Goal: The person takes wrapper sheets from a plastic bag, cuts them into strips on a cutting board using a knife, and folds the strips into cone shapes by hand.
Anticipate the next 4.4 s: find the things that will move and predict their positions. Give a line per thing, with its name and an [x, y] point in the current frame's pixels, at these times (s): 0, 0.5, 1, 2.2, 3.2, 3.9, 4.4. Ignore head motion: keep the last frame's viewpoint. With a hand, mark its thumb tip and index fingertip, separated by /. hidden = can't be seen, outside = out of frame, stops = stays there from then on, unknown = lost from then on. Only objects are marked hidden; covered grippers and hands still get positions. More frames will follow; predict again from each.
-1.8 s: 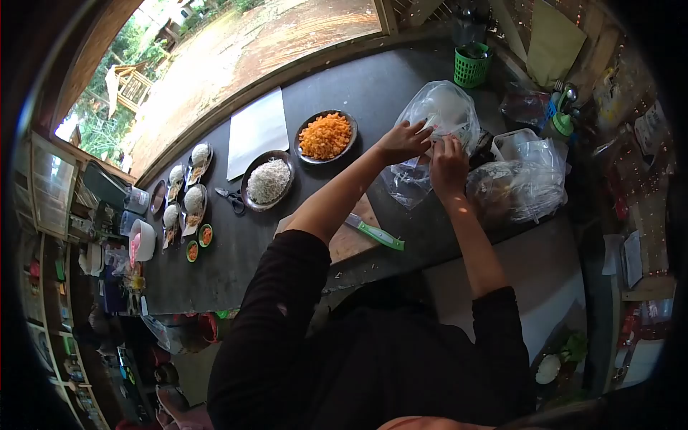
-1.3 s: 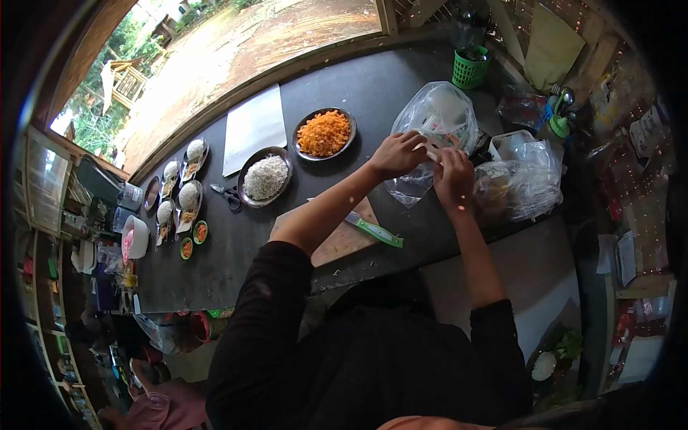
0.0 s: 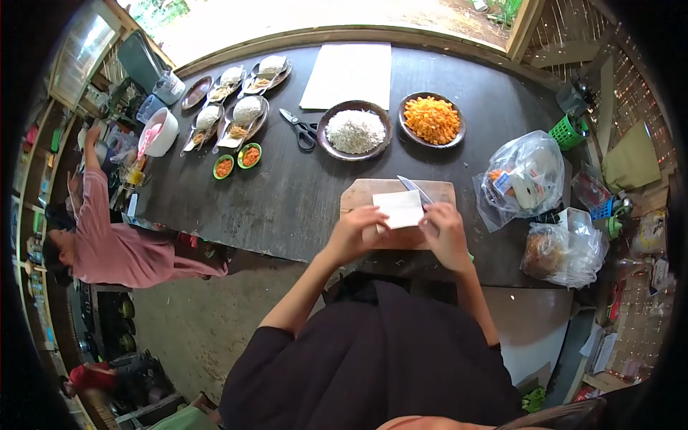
green-handled kitchen knife: [423, 195] [441, 216] [436, 223] [429, 226] [434, 226] [419, 220] [407, 222]
left hand: [383, 232]/[385, 221] [399, 241]/[406, 219] [394, 233]/[394, 206] [403, 235]/[401, 207] [393, 244]/[402, 213] [386, 238]/[394, 212] [392, 235]/[398, 210]
right hand: [424, 225]/[424, 219] [449, 234]/[455, 227] [438, 239]/[447, 240] [436, 255]/[440, 227] [425, 253]/[436, 228] [414, 252]/[418, 226] [402, 253]/[408, 225]

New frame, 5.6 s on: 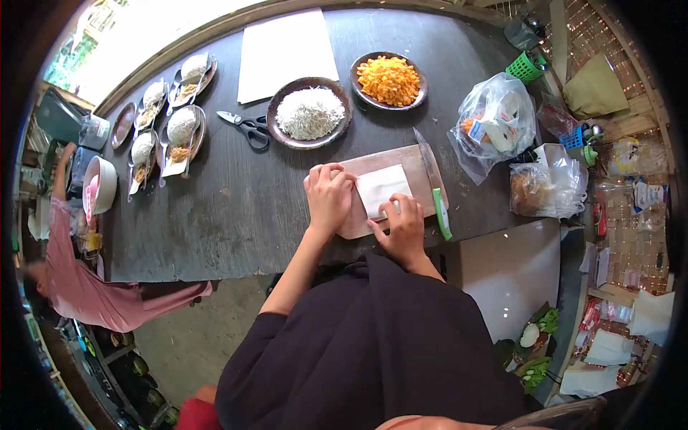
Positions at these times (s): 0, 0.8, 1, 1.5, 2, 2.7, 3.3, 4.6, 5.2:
green-handled kitchen knife: [435, 183] [435, 183] [435, 183] [435, 183] [435, 183] [435, 183] [435, 183] [435, 184] [369, 231]
white wrapper sheet: [384, 190] [383, 189] [385, 186] [384, 192] [380, 208] [359, 192] [361, 208] [285, 189] [285, 185]
left hand: [351, 184]/[352, 178] [351, 187]/[359, 176] [357, 185]/[364, 177] [362, 200]/[360, 194] [365, 203]/[362, 197] [312, 173]/[361, 178] [332, 203]/[347, 177] [259, 192]/[272, 180] [259, 190]/[274, 176]
right hand: [373, 219]/[385, 208] [375, 213]/[385, 205] [379, 211]/[388, 204] [388, 214]/[393, 210] [401, 206]/[401, 209] [347, 213]/[343, 201] [380, 215]/[387, 211] [435, 212]/[447, 205] [388, 268]/[378, 246]

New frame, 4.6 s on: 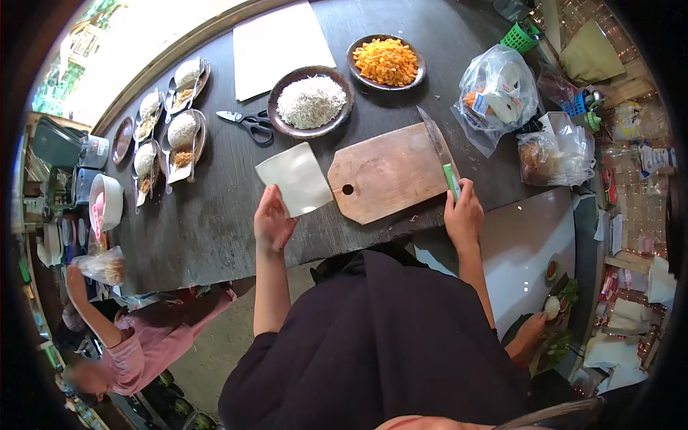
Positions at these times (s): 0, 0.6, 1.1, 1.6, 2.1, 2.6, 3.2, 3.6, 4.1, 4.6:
green-handled kitchen knife: [445, 160] [383, 215] [383, 208] [389, 214] [415, 219] [409, 212] [438, 178] [442, 196] [469, 189] [489, 190]
white wrapper sheet: [295, 180] [294, 175] [294, 182] [296, 188] [316, 181] [317, 181] [326, 174] [334, 172] [356, 172] [369, 181]
left hand: [268, 185]/[281, 172] [268, 183]/[282, 167] [267, 191]/[281, 176] [268, 198]/[280, 182] [284, 191]/[301, 174] [286, 193]/[301, 175] [294, 186]/[309, 168] [300, 185]/[315, 166] [323, 182]/[339, 164] [337, 190]/[353, 173]
right hand: [448, 188]/[460, 180] [406, 250]/[395, 227] [407, 240]/[395, 217] [412, 247]/[404, 226] [430, 252]/[423, 233] [434, 242]/[427, 222] [445, 210]/[441, 186] [452, 227]/[449, 205] [468, 222]/[470, 200] [481, 224]/[483, 203]

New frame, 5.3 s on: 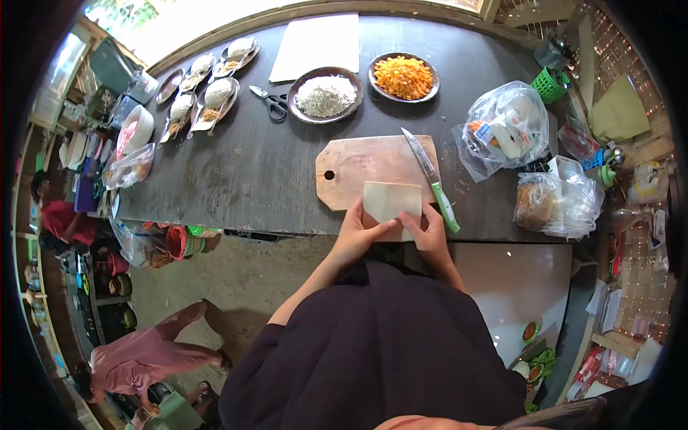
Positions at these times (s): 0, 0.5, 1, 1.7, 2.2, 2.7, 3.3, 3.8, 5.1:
white wrapper sheet: [392, 207] [382, 182] [384, 178] stops
left hand: [392, 219]/[385, 190] [367, 176]/[365, 175] [365, 199]/[363, 194] [366, 172]/[364, 167] [368, 161]/[363, 160] [368, 158]/[362, 158] [393, 187]/[396, 167] [388, 197]/[392, 168] [376, 210]/[374, 179]
right hand: [400, 213]/[397, 204] [397, 182]/[399, 181] [407, 196]/[405, 192] [412, 177]/[415, 177] [409, 167]/[414, 167] [410, 168]/[414, 168] [408, 165]/[408, 165] [391, 197]/[399, 166] [397, 210]/[407, 175]

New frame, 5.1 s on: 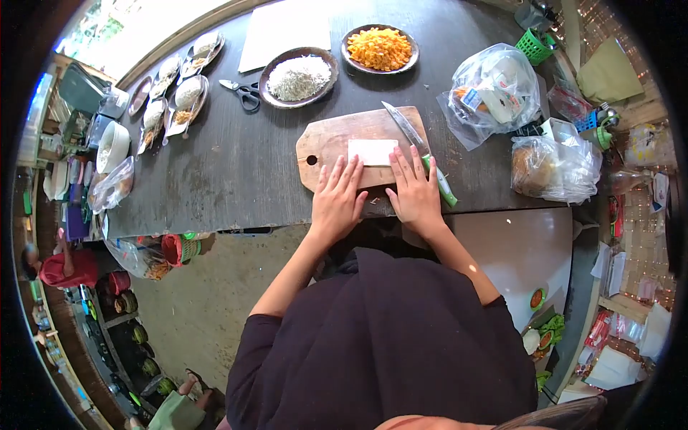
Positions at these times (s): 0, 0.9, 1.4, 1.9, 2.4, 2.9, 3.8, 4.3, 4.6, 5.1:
green-handled kitchen knife: [421, 149] [421, 149] [424, 148] [421, 147] [439, 133] [415, 156] [385, 178] [380, 175] [378, 171] [376, 171]
white wrapper sheet: [373, 153] [374, 152] [375, 152] [375, 152] [376, 165] [359, 161] stops
left hand: [365, 191]/[359, 158] [369, 189]/[350, 153] [365, 161]/[352, 131] [358, 150]/[354, 137] [356, 188]/[361, 179] [314, 168]/[321, 158] [353, 172]/[344, 160] stops
right hand: [388, 188]/[394, 151] [392, 186]/[402, 154] [427, 175]/[439, 151] [439, 176]/[443, 164] [458, 170]/[458, 156] [436, 186]/[436, 169] [414, 206]/[403, 179] [409, 207]/[395, 178] [418, 202]/[393, 175] [413, 202]/[390, 176]

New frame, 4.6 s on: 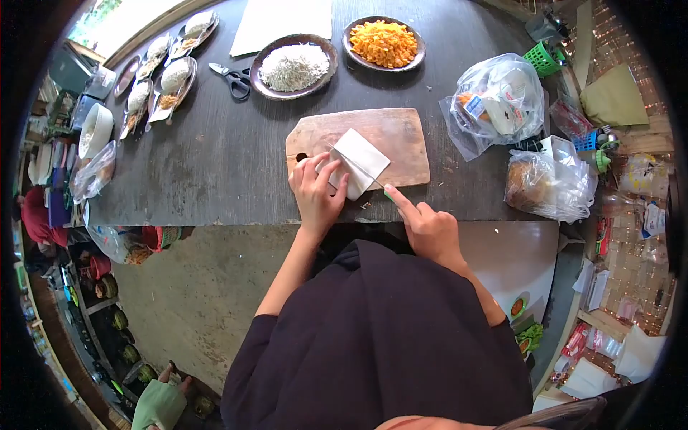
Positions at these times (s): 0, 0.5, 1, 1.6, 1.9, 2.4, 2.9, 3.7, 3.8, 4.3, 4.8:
green-handled kitchen knife: [374, 181] [371, 178] [374, 182] [374, 183] [375, 185] [377, 184] [397, 201] [416, 145] [410, 141] stops
white wrapper sheet: [356, 162] [357, 163] [357, 164] [357, 164] [354, 166] [354, 166] [355, 166] [336, 171] [328, 170] [349, 181] [345, 184]
left hand: [343, 174]/[338, 160] [345, 174]/[338, 160] [345, 174]/[338, 160] [343, 175]/[333, 155] [328, 149]/[337, 128] [333, 156]/[347, 141] [332, 162]/[347, 144] [340, 191]/[342, 181] [325, 182]/[325, 176] [317, 171]/[319, 166] [322, 175]/[321, 163]
right hand: [411, 212]/[389, 183] [405, 211]/[385, 183] [405, 212]/[387, 186] [402, 213]/[387, 189] [404, 214]/[386, 189] [409, 213]/[389, 189] [419, 231]/[413, 209] [426, 186]/[428, 156] [421, 185]/[420, 155] [366, 198]/[367, 190] [366, 179]/[368, 171]

